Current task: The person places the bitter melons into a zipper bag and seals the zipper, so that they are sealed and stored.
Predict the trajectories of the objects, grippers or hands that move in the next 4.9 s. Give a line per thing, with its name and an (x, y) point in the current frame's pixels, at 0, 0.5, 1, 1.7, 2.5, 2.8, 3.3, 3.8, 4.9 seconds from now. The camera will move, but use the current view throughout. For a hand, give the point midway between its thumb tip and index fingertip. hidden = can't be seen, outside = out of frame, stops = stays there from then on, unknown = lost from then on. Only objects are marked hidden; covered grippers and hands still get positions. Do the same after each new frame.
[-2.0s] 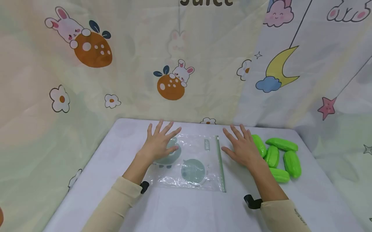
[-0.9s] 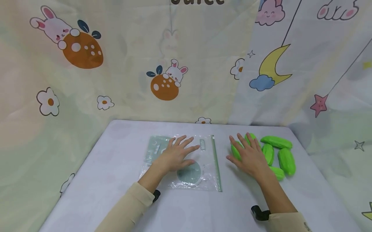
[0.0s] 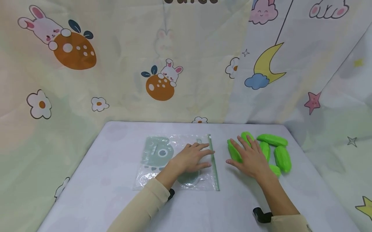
left hand: (214, 161) (218, 165) (215, 164) (211, 164) (209, 165) (206, 166) (206, 168) (205, 168) (198, 158)
right hand: (231, 152) (233, 153) (235, 155) (229, 153) (223, 152) (217, 152) (214, 154) (210, 160) (212, 160)

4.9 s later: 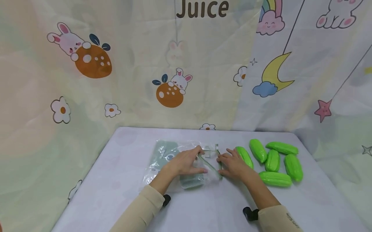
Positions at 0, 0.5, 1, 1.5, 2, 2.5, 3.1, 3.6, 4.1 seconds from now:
green toy bitter melon: (245, 157) (245, 157) (245, 157) (239, 156) (239, 156) (239, 154) (233, 151) (225, 156) (220, 154)
right hand: (221, 167) (220, 165) (234, 152) (241, 155) (242, 160) (242, 157) (236, 155) (230, 160) (225, 159)

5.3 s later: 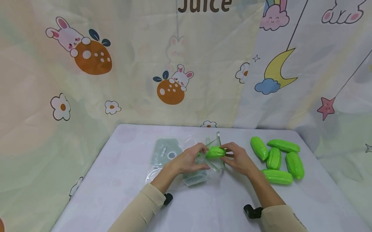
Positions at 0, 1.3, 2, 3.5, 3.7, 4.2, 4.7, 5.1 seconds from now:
green toy bitter melon: (259, 148) (259, 148) (255, 146) (249, 148) (248, 149) (243, 148) (232, 144) (229, 146)
left hand: (210, 161) (208, 162) (207, 162) (206, 161) (205, 161) (203, 158) stops
right hand: (223, 154) (232, 150) (250, 148) (251, 151) (249, 151) (246, 151) (237, 148) (233, 149)

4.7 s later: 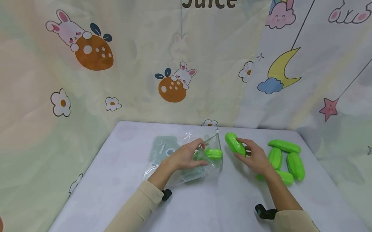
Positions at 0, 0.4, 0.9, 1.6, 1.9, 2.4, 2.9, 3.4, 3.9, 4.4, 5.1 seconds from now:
green toy bitter melon: (211, 154) (210, 154) (211, 157) (205, 164) (203, 165) (201, 163) (201, 165) stops
green toy bitter melon: (235, 144) (232, 146) (225, 150) (215, 151) (212, 152) (211, 153) stops
right hand: (238, 148) (235, 149) (229, 152) (220, 153) (219, 155) (221, 156) (231, 158) (242, 163) (254, 167) (264, 171) (272, 177)

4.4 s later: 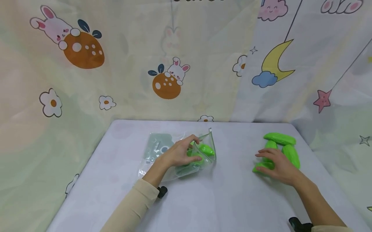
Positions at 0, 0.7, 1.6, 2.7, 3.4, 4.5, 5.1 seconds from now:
green toy bitter melon: (266, 167) (269, 170) (268, 172) (256, 162) (242, 154) (227, 153) (219, 150)
right hand: (259, 165) (267, 170) (266, 172) (255, 160) (242, 154) (233, 151) (229, 150)

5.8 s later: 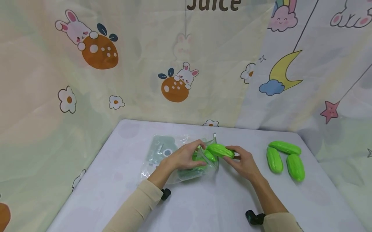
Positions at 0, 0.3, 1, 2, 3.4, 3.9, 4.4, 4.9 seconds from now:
green toy bitter melon: (196, 167) (194, 169) (190, 172) (187, 172) (192, 169) stops
green toy bitter melon: (208, 156) (201, 157) (200, 158) (196, 158) (202, 164) stops
green toy bitter melon: (221, 151) (217, 153) (213, 156) (211, 156) (218, 158) (217, 159) stops
green toy bitter melon: (275, 160) (275, 160) (275, 160) (275, 160) (274, 157) (273, 157) (268, 158) (256, 152)
left hand: (207, 157) (210, 158) (209, 157) (206, 155) (203, 150) stops
right hand: (227, 154) (224, 158) (219, 160) (226, 158) (272, 156) (273, 157) (268, 159) (256, 154)

